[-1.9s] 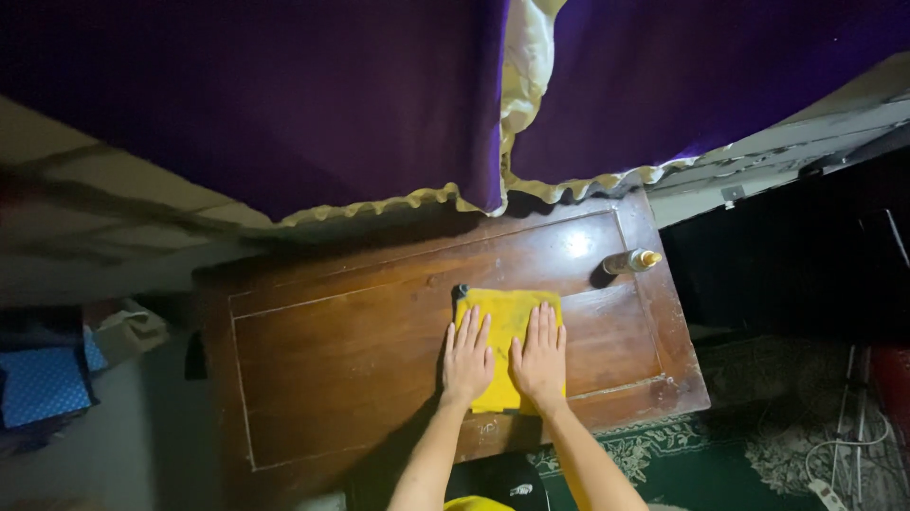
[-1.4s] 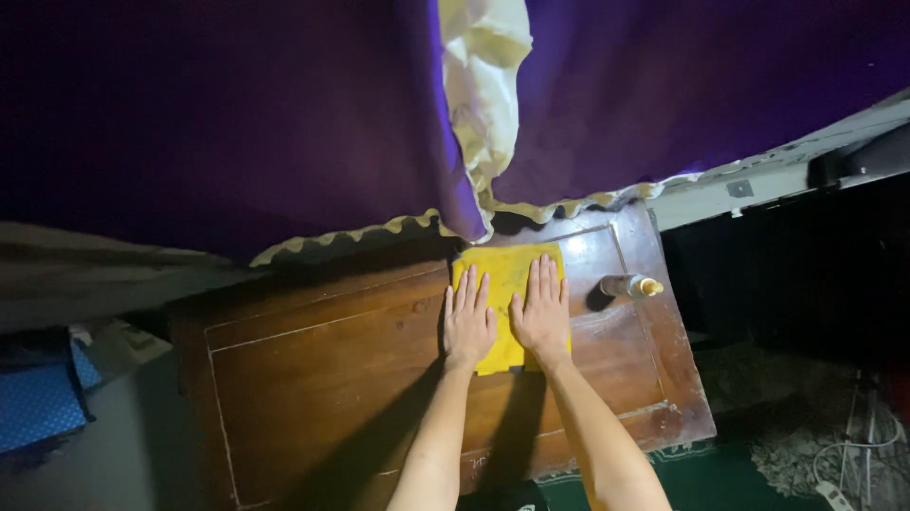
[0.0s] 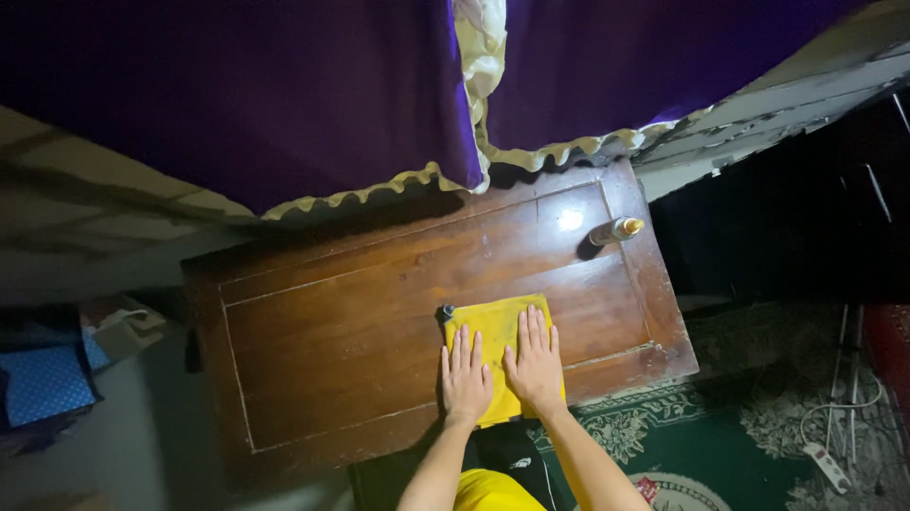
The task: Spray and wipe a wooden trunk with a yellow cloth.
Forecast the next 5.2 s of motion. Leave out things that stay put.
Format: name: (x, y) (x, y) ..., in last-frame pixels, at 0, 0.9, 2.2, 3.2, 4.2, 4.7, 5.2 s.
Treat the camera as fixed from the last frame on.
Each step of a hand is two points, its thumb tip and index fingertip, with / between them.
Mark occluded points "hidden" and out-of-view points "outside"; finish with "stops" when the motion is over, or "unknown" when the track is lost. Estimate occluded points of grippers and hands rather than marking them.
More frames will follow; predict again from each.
yellow folded cloth: (502, 359) (502, 310) (455, 376) (540, 348) (416, 385) (304, 429) (272, 397)
left hand: (486, 366)/(475, 331) (486, 314)/(478, 279) (441, 385)/(423, 353) (521, 349)/(519, 313) (401, 392)/(385, 360) (295, 441)/(265, 419) (266, 411)/(235, 392)
right hand: (507, 347)/(526, 312) (511, 299)/(531, 267) (459, 364)/(470, 327) (549, 339)/(575, 311) (420, 371)/(437, 336) (305, 416)/(307, 376) (274, 385)/(272, 346)

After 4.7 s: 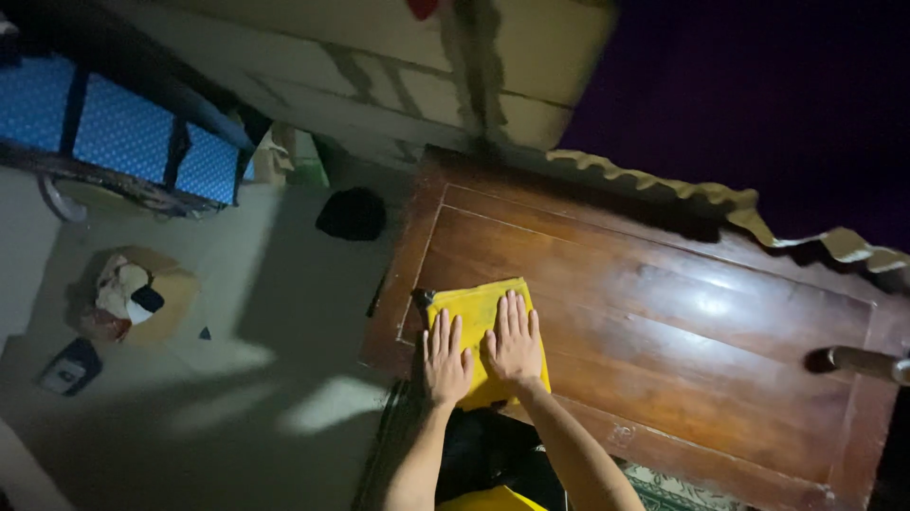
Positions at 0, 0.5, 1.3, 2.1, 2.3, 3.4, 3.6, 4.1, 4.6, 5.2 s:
yellow folded cloth: (485, 343) (464, 300) (537, 358) (616, 342) (606, 333) (578, 309) (599, 320) (563, 316) (578, 363) (517, 330)
spray bottle with gold nozzle: (870, 363) (870, 363) (870, 363) (870, 363) (870, 363) (898, 390) outside outside (788, 427) (775, 441)
left hand: (469, 349)/(455, 315) (452, 309)/(436, 278) (509, 367)/(509, 333) (606, 368)/(617, 324) (610, 380)/(615, 326) (596, 354)/(583, 305) (612, 368)/(608, 319) (578, 359)/(567, 313) (572, 421)/(584, 365) (520, 373)/(523, 328)
right hand: (490, 332)/(508, 297) (470, 289)/(485, 255) (548, 351)/(574, 321) (677, 402)/(681, 386) (755, 392)/(768, 378) (895, 389)/outside outside outside (841, 397)/(802, 358) (771, 406)/(808, 383)

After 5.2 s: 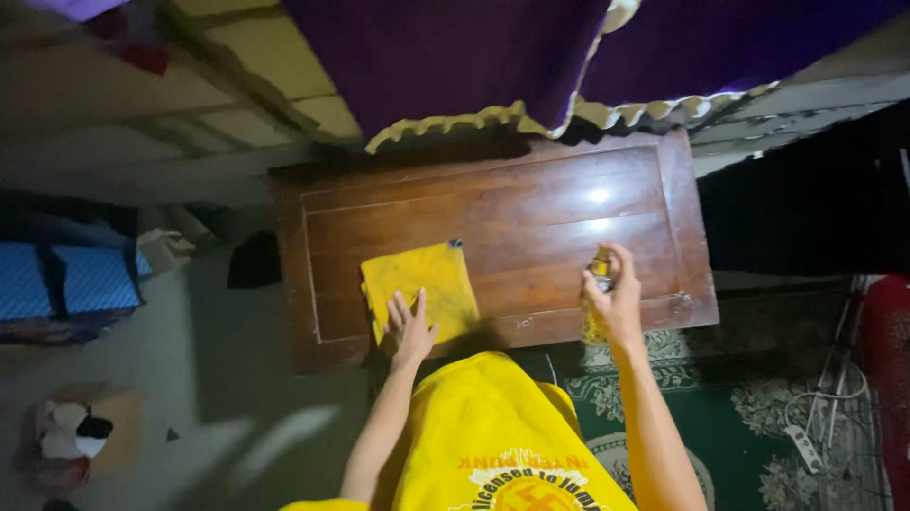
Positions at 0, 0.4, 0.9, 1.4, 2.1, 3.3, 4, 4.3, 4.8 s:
yellow folded cloth: (419, 297) (374, 309) (471, 290) (410, 271) (554, 235) (485, 306) (436, 317) (393, 289) (406, 326)
spray bottle with gold nozzle: (597, 298) (606, 305) (673, 323) (744, 323) (788, 285) (697, 283) (621, 261) (594, 268) (624, 288)
left hand: (436, 331)/(422, 293) (404, 336)/(372, 301) (482, 327)/(472, 282) (442, 295)/(416, 260) (582, 273)/(572, 226) (523, 335)/(499, 298) (469, 345)/(449, 305) (429, 314)/(407, 274) (439, 355)/(419, 317)
right hand: (586, 274)/(603, 245) (593, 281)/(615, 253) (665, 296)/(698, 275) (732, 293)/(771, 268) (761, 280)/(807, 258) (678, 262)/(691, 235) (607, 238)/(624, 211) (578, 248)/(599, 218) (617, 260)/(643, 238)

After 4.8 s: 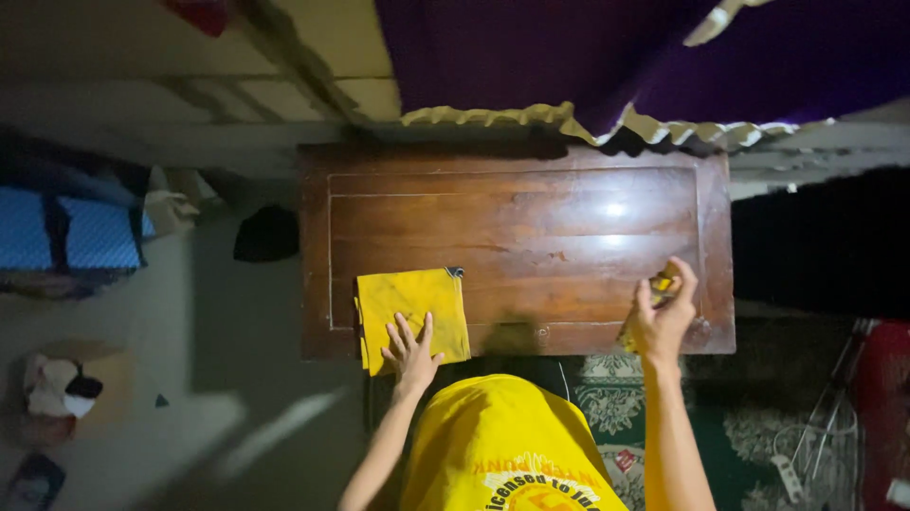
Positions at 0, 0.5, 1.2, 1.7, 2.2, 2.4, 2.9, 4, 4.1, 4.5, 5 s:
yellow folded cloth: (412, 319) (480, 247) (542, 241) (602, 207) (615, 224) (644, 191) (639, 232) (642, 249) (653, 229) (679, 181) (608, 292)
spray bottle with gold nozzle: (647, 309) (728, 317) (892, 309) (899, 312) (855, 317) (873, 302) (877, 294) (883, 285) (885, 284) (858, 302) (826, 292)
left hand: (442, 353)/(427, 312) (502, 288)/(499, 245) (566, 285)/(565, 242) (614, 255)/(622, 216) (633, 268)/(644, 221) (660, 236)/(675, 183) (652, 277)/(659, 240) (663, 267)/(668, 231) (676, 244)/(680, 207) (700, 198)/(706, 158) (625, 312)/(626, 274)
right hand: (643, 281)/(673, 261) (715, 295)/(762, 285) (822, 292)/(883, 284) (804, 308)/(858, 300) (762, 318)/(811, 308) (774, 309)/(824, 298) (778, 303)/(829, 293) (784, 296)/(834, 288) (784, 296)/(835, 289) (771, 309)/(806, 302) (752, 296)/(777, 294)

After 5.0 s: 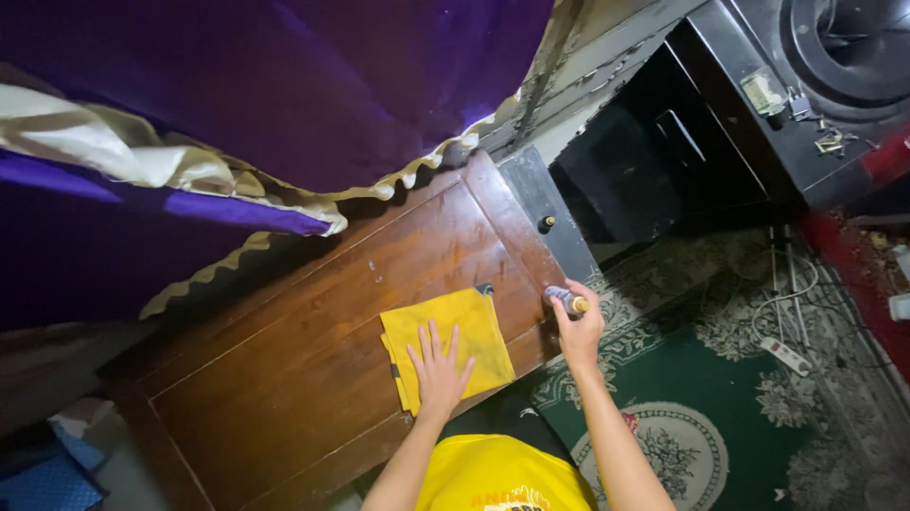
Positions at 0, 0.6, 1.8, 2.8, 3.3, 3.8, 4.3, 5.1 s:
yellow folded cloth: (446, 349) (448, 282) (477, 307) (472, 281) (477, 333) (472, 333) (421, 413) (327, 472)
spray bottle with gold nozzle: (564, 299) (582, 320) stops
left hand: (473, 358)/(454, 323) (475, 292)/(457, 257) (470, 304)/(449, 276) (465, 288)/(446, 258) (468, 337)/(449, 309) (464, 341)/(445, 311) (414, 426)/(394, 396) (331, 493)/(289, 463)
right hand: (555, 299)/(574, 286) (535, 340)/(553, 326) (495, 294)/(503, 258) (487, 279)/(500, 243) (491, 325)/(501, 287) (487, 327)/(498, 288) (445, 415)/(440, 366) (355, 463)/(331, 435)

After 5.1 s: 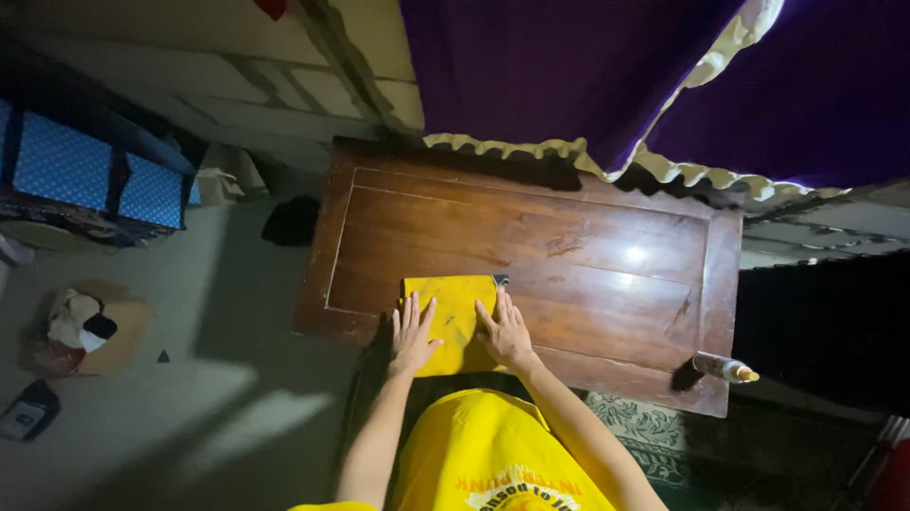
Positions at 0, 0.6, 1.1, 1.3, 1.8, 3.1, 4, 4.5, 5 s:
yellow folded cloth: (454, 325) (579, 334) (590, 325) (548, 315) (453, 317) (389, 318) (464, 311) (485, 305) (508, 318)
left hand: (441, 343)/(432, 297) (553, 359)/(566, 314) (555, 360)/(571, 317) (523, 351)/(531, 308) (437, 348)/(431, 310) (372, 349)/(367, 313) (416, 293)/(417, 268) (446, 338)/(457, 303) (469, 347)/(477, 315)
right hand: (478, 334)/(478, 299) (599, 354)/(616, 321) (597, 351)/(623, 315) (565, 339)/(581, 301) (497, 364)/(475, 317) (415, 336)/(410, 305) (469, 341)/(478, 312) (504, 325)/(498, 296) (510, 364)/(518, 315)

